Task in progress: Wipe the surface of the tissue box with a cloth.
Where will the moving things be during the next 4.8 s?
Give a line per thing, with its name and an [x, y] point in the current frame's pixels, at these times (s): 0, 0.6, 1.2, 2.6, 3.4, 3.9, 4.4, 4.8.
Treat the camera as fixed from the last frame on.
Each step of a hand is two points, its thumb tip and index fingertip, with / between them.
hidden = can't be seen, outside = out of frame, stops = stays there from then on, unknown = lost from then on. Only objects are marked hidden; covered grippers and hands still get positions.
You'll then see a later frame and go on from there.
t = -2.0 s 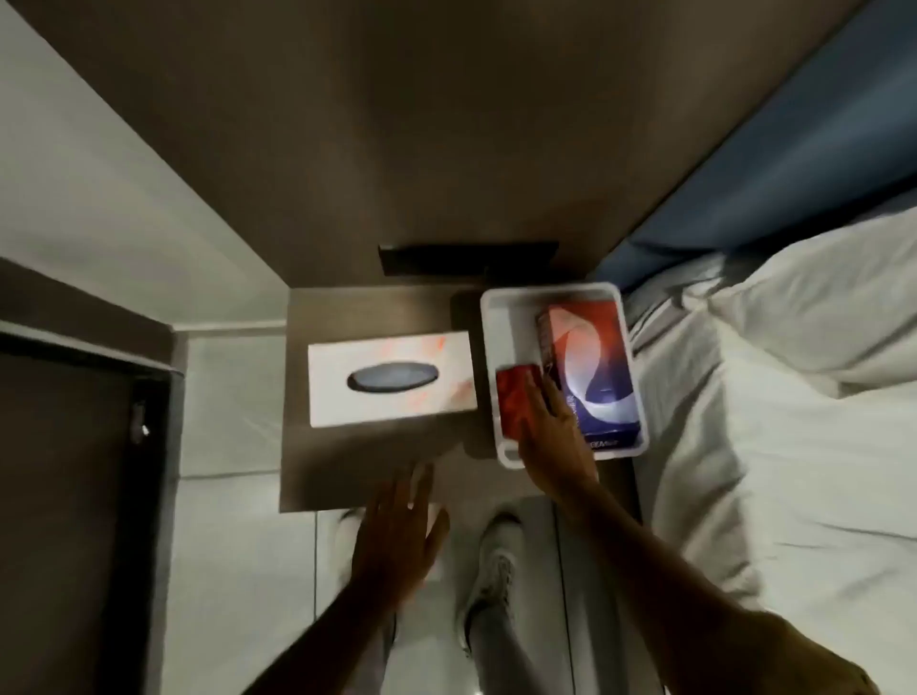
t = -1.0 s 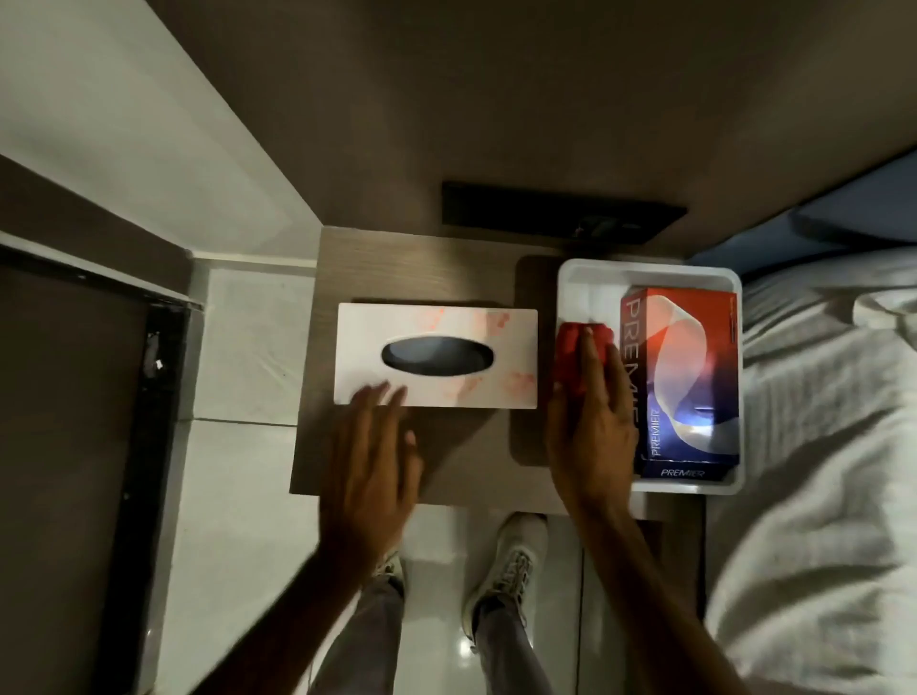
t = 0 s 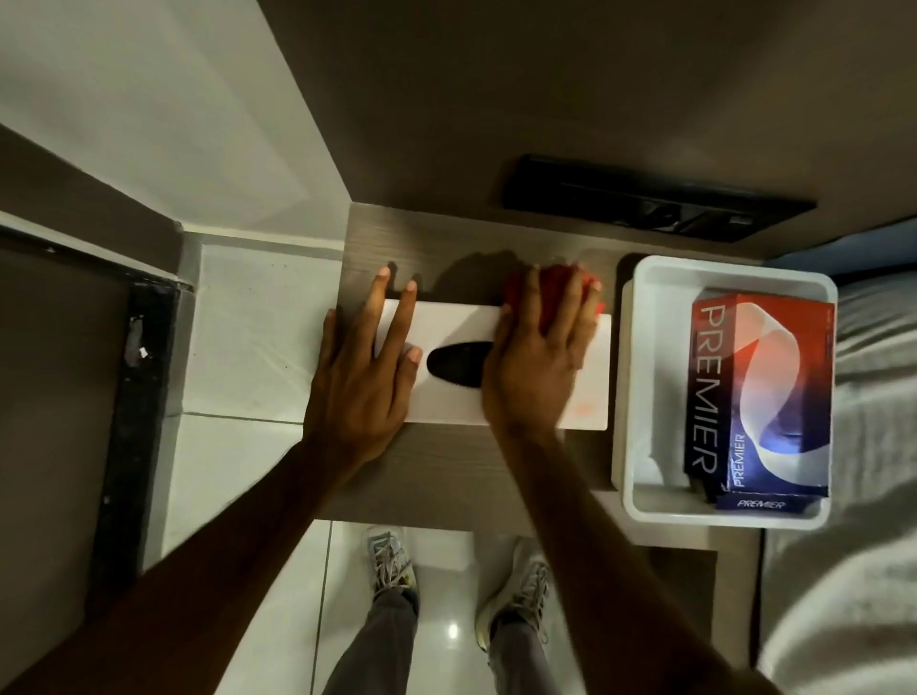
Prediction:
red cloth: [552, 298] [473, 291] [479, 294] [488, 384] [567, 349] [506, 300] [479, 299] [704, 403]
left hand: [412, 348]/[405, 289] [417, 347]/[408, 286] [413, 347]/[400, 287] [418, 344]/[404, 283] [416, 344]/[403, 286] [411, 351]/[404, 289] [415, 351]/[406, 290] [426, 343]/[377, 288]
right hand: [505, 312]/[539, 268] [449, 344]/[467, 268] [469, 346]/[470, 270] [490, 435]/[476, 364] [530, 362]/[573, 319] [463, 343]/[500, 273] [437, 358]/[457, 275] [701, 417]/[748, 400]

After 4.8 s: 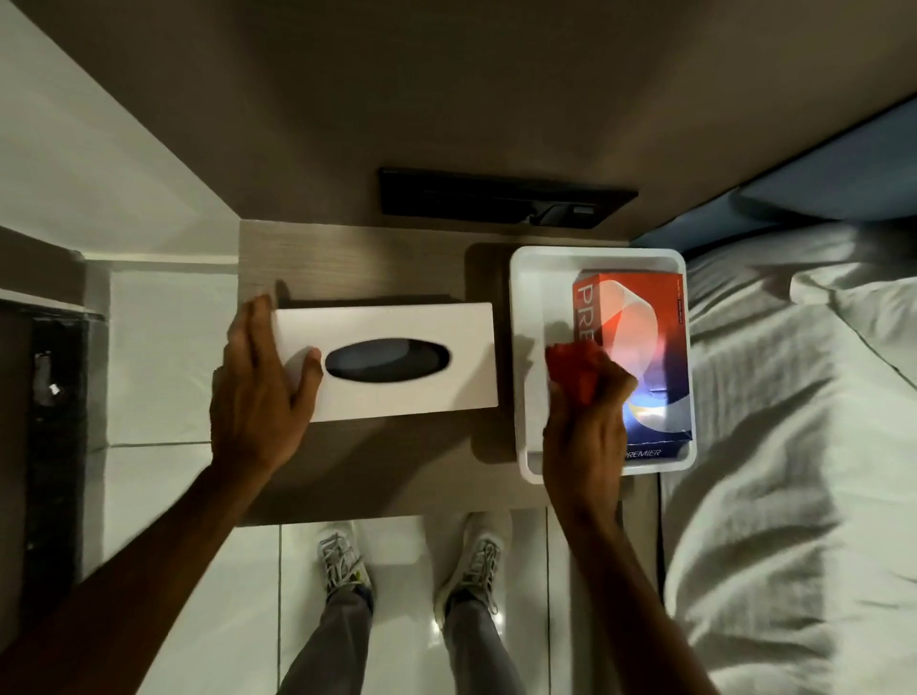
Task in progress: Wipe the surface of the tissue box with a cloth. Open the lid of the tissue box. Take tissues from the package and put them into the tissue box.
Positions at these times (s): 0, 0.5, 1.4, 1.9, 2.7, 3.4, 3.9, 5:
red cloth: [576, 373] [544, 396] [558, 410] stops
white tissue box lid with oval slot: [385, 361] [382, 359] [375, 361] [369, 453] [373, 469] [404, 482] stops
red and blue Premier tissue package: [636, 358] [636, 358] [636, 358] [636, 358] [636, 361] [655, 347] [695, 340] [700, 348]
left hand: [317, 347]/[265, 300] [332, 358]/[269, 350] [326, 356]/[258, 335] [309, 453]/[254, 431] [330, 472]/[274, 432] [731, 465]/[659, 379] [706, 383]/[703, 324] [677, 385]/[698, 319]
right hand: [561, 384]/[596, 365] [533, 397]/[544, 377] [422, 354]/[478, 348] [420, 448]/[473, 421] [576, 444]/[636, 400] [717, 431]/[709, 397] [722, 384]/[740, 324] [682, 398]/[672, 347]

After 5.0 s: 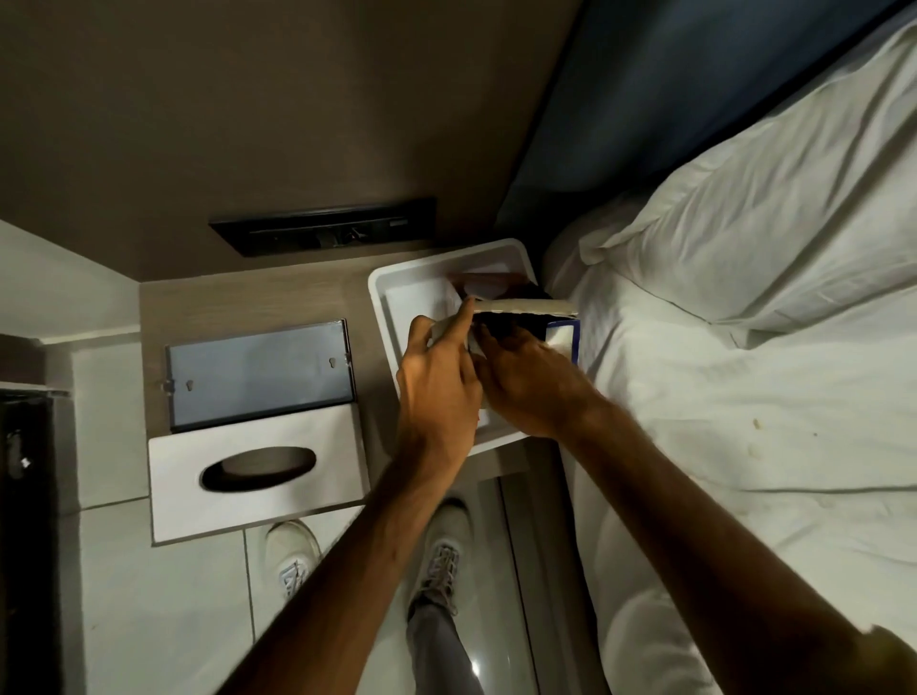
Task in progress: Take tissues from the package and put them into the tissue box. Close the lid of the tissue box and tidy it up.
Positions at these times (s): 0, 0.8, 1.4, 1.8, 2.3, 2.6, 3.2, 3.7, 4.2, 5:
white tissue box lid with oval slot: [256, 470] [256, 470] [256, 470] [256, 470] [256, 470] [229, 463] [206, 371] [228, 368] [231, 367] [236, 369]
red and blue Premier tissue package: [519, 318] [502, 337] [494, 346] stops
stack of white tissues: [556, 338] [573, 410] [291, 441] [252, 380] [246, 373] [249, 374] [249, 374] [249, 374] [249, 374] [232, 374]
left hand: [458, 347]/[460, 290] [489, 425]/[458, 371] [134, 409]/[257, 398] [187, 395]/[185, 382] [154, 399]/[144, 373] [209, 485]/[164, 464] [177, 377]/[126, 367] [195, 372]/[146, 366] [199, 368]/[142, 362] [199, 392]/[162, 351]
right hand: [472, 358]/[476, 320] [602, 405]/[585, 379] [340, 398]/[336, 362] [300, 362]/[316, 348] [304, 363]/[328, 339] [290, 464]/[359, 430] [277, 363]/[336, 358] [288, 354]/[353, 339] [277, 356]/[340, 351] [243, 380]/[237, 342]

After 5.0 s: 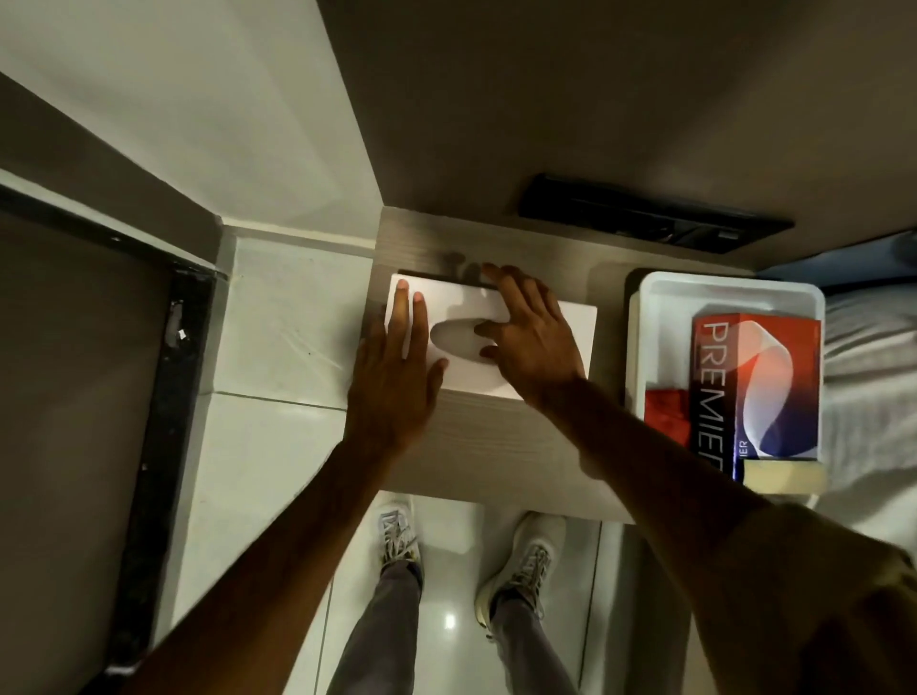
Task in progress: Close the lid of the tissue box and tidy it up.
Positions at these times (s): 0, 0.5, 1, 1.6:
stack of white tissues: [467, 338] [465, 339] [478, 337] [489, 341]
left hand: [450, 353]/[418, 295] [451, 352]/[419, 296] [446, 354]/[420, 297] [441, 375]/[411, 315]
right hand: [479, 349]/[480, 305] [481, 349]/[481, 313] [506, 331]/[508, 301] [541, 380]/[577, 343]

